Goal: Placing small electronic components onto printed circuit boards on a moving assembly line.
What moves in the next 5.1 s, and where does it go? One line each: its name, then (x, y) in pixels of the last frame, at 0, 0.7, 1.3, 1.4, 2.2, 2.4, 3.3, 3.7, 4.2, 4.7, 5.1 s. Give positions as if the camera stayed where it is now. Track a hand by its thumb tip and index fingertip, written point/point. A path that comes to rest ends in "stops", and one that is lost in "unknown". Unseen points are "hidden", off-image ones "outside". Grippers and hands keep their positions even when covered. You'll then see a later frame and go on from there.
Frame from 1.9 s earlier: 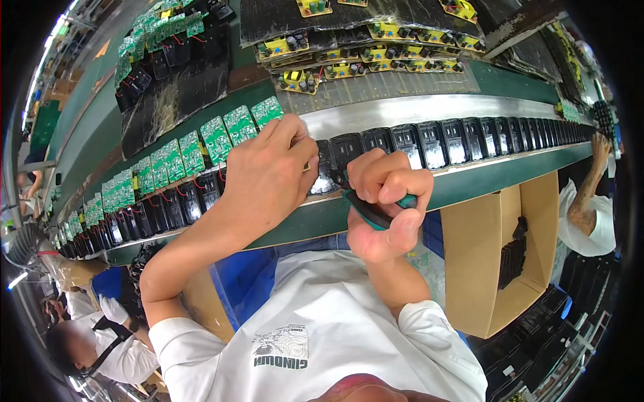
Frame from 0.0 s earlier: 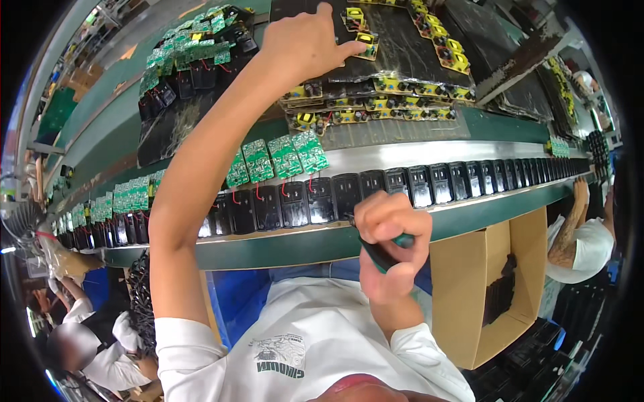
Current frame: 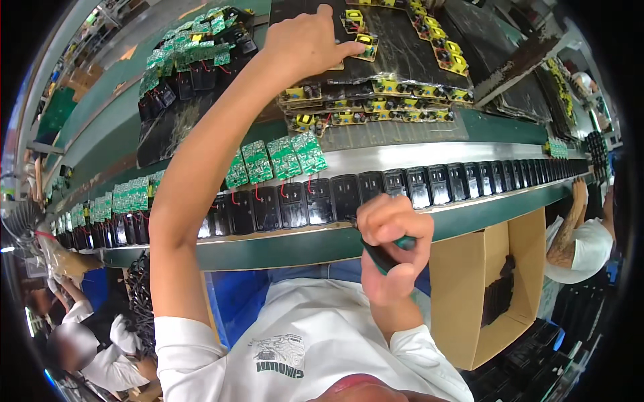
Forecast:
green-handled cutting pliers: (382, 250) (377, 195) (396, 198) (396, 198) (400, 203) (394, 216) (386, 226) (375, 198) (388, 238) stops
green and yellow circuit board: (332, 64) (309, 213) (297, 230) (313, 240) (311, 205) (316, 197) hidden hidden (328, 198) (334, 194) (334, 194)
left hand: (341, 43)/(311, 23) (322, 207)/(363, 111) (346, 222)/(350, 194) (353, 236)/(348, 224) (320, 205)/(328, 198) (321, 198)/(329, 188) (325, 197)/(329, 188) (326, 199)/(329, 191) (321, 196)/(328, 188) (336, 191)/(336, 190) (334, 189)/(334, 187)
right hand: (384, 262)/(383, 236) (333, 219)/(332, 174) (367, 214)/(376, 207) (367, 216)/(376, 214) (458, 187)/(417, 163) (432, 205)/(400, 203) (405, 222)/(390, 215) (392, 182)/(379, 181) (418, 244)/(396, 229) (406, 252)/(394, 235) (405, 253)/(392, 237)

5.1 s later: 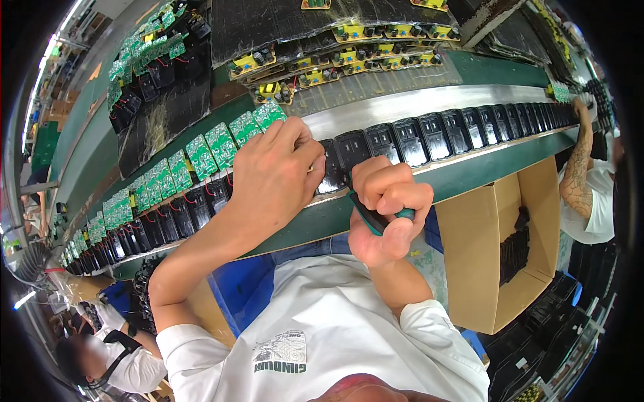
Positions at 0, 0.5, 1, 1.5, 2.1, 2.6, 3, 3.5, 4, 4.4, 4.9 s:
green-handled cutting pliers: (374, 215) (369, 193) (361, 155) (363, 187) (450, 192) (395, 164) (405, 155) (414, 153) (411, 189) (409, 191) (390, 160)
green and yellow circuit board: (307, 166) (308, 148) (310, 128) (312, 107) stops
green and yellow circuit board: (316, 3) (316, 3) (316, 3) (316, 3) (326, 20) (318, 174) (309, 206) (321, 175) (327, 152) hidden hidden
left hand: (313, 158)/(311, 156) (315, 155)/(310, 155) (317, 153)/(310, 150) (337, 105)/(326, 81) (325, 31)/outside (308, 165)/(350, 60) (326, 221)/(357, 175) (333, 175)/(340, 161) (328, 162)/(338, 146) stops
right hand: (396, 229)/(381, 208) (393, 199)/(378, 182) (354, 159)/(347, 158) (366, 183)/(361, 175) (445, 180)/(471, 139) (339, 159)/(340, 129) (348, 168)/(349, 157) (466, 129)/(414, 110) (441, 182)/(408, 178) (434, 181)/(408, 181) (413, 136)/(397, 145)

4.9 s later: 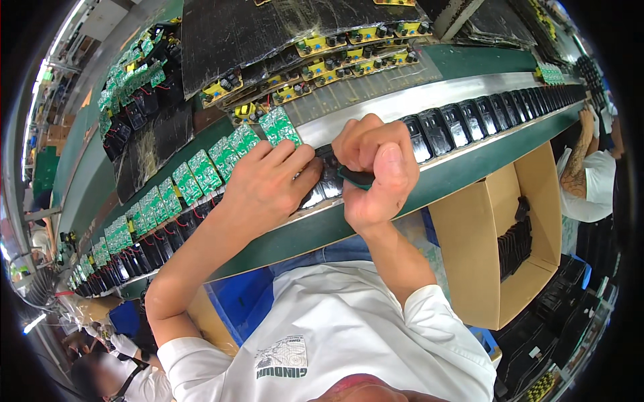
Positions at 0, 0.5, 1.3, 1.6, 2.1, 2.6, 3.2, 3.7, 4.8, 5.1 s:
green-handled cutting pliers: (356, 175) (350, 180) (378, 209) (376, 209) (362, 165) (371, 184) (400, 201) (400, 215) (433, 173) (444, 172)
green and yellow circuit board: outside outside outside outside outside outside outside outside (331, 188) (340, 220)
left hand: (308, 176)/(312, 164) (310, 175)/(312, 165) (316, 164)/(315, 165) (314, 160)/(314, 161) (317, 163)/(313, 162) (331, 156)/(322, 147) (285, 14)/(270, 6) outside (338, 208)/(362, 167) (377, 203)/(387, 197)
right hand: (378, 147)/(364, 158) (373, 152)/(357, 153) (411, 205)/(388, 191) (409, 203)/(387, 191) (382, 139)/(371, 141) (408, 161)/(389, 170) (449, 188)/(417, 181) (430, 207)/(409, 190) (364, 167)/(376, 158) (420, 189)/(402, 177)

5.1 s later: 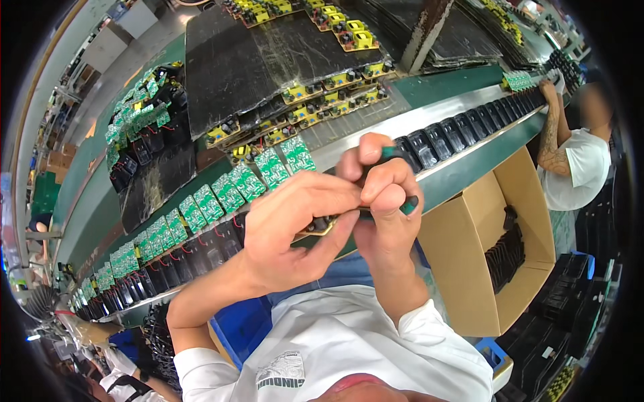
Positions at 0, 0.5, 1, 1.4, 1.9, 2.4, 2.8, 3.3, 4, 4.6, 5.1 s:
green-handled cutting pliers: (395, 183) (383, 191) (383, 207) (382, 206) (362, 177) (380, 196) (382, 201) (384, 206) (365, 177) (377, 199) (290, 226)
green and yellow circuit board: (317, 226) (314, 190) (316, 188) (317, 188) hidden hidden hidden (333, 186) (334, 162) (335, 144) (264, 156)
left hand: (349, 216)/(353, 208) (316, 195)/(322, 184) (318, 194)/(323, 181) (319, 192)/(321, 182) (317, 194)/(321, 183) (320, 190)/(321, 183) (322, 185)/(320, 183) (327, 182)/(325, 183) (328, 183)/(325, 181) (334, 155)/(333, 136) (324, 251)/(306, 185)
right hand: (376, 198)/(363, 192) (422, 166)/(385, 167) (411, 194)/(386, 196) (402, 191)/(383, 194) (377, 149)/(362, 152) (395, 180)/(375, 178) unknown

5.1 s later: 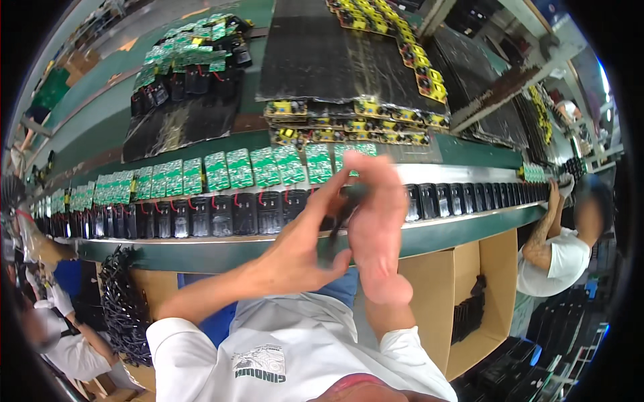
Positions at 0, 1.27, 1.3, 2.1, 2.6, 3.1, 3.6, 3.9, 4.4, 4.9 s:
green-handled cutting pliers: (340, 221) (325, 299) (327, 301) (329, 309) (324, 283) (323, 283) (321, 283) (320, 283) (312, 286) (311, 287)
green and yellow circuit board: (344, 156) (305, 161) (307, 162) (319, 162) (208, 144) (63, 203) hidden hidden hidden hidden
green and yellow circuit board: (366, 152) (324, 165) (325, 166) (337, 165) (233, 141) (75, 187) hidden hidden hidden hidden
bunch of green circuit boards wired to black casings: hidden hidden hidden hidden hidden hidden hidden (197, 207) (230, 197) (226, 193)
left hand: (346, 255)/(359, 190) (325, 299)/(336, 291) (327, 300)/(338, 292) (318, 295)/(326, 288) (308, 276)/(307, 271) (332, 263)/(336, 257) (331, 256)/(336, 266) (306, 273)/(302, 272) (304, 271)/(303, 271) (299, 270)/(298, 268)
right hand: (391, 261)/(379, 152) (310, 194)/(311, 139) (309, 194)/(309, 139) (326, 186)/(321, 145) (222, 169)/(201, 117) (65, 210)/(73, 177) (64, 191)/(72, 152) (131, 160)/(136, 123) (233, 196)/(224, 145) (226, 191)/(222, 146)

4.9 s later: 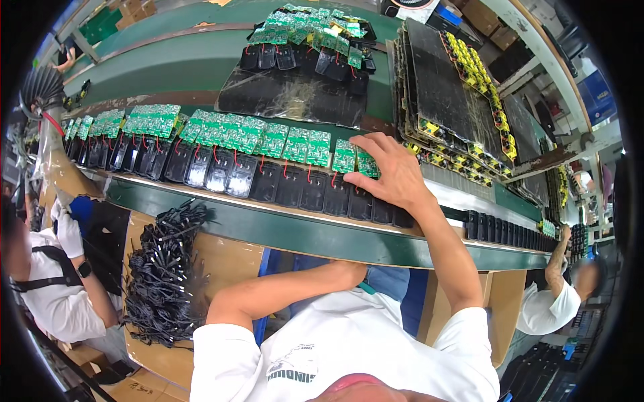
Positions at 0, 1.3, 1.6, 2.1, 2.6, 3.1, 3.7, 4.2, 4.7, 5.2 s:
green-handled cutting pliers: (365, 287) hidden (380, 283) (369, 288) (406, 305) (500, 290) (516, 256) (522, 238) (512, 238) (515, 272)
bunch of green circuit boards wired to black casings: (360, 181) (239, 147) (201, 143) (215, 148) hidden hidden hidden hidden hidden hidden
row of black plastic casings: (503, 232) (503, 232) (503, 232) (503, 232) (503, 232) (503, 232) (473, 244) (446, 232) (424, 221) (440, 231)
left hand: (358, 270)/(355, 269) (362, 270)/(359, 265) (379, 275)/(381, 271) (364, 274)/(368, 264) (402, 318)/(416, 300) (445, 289)/(451, 276) (436, 293)/(432, 289) (433, 295)/(432, 291) (473, 157)/(475, 156) (465, 65)/(461, 46)
right hand: (350, 179)/(357, 138) (238, 142)/(253, 100) (189, 129)/(209, 97) (231, 101)/(252, 71) (439, 325)/(470, 274) (516, 277)/(519, 269) (536, 241)/(539, 241) (522, 242)/(529, 230) (509, 243)/(517, 227) (511, 266)/(520, 255)

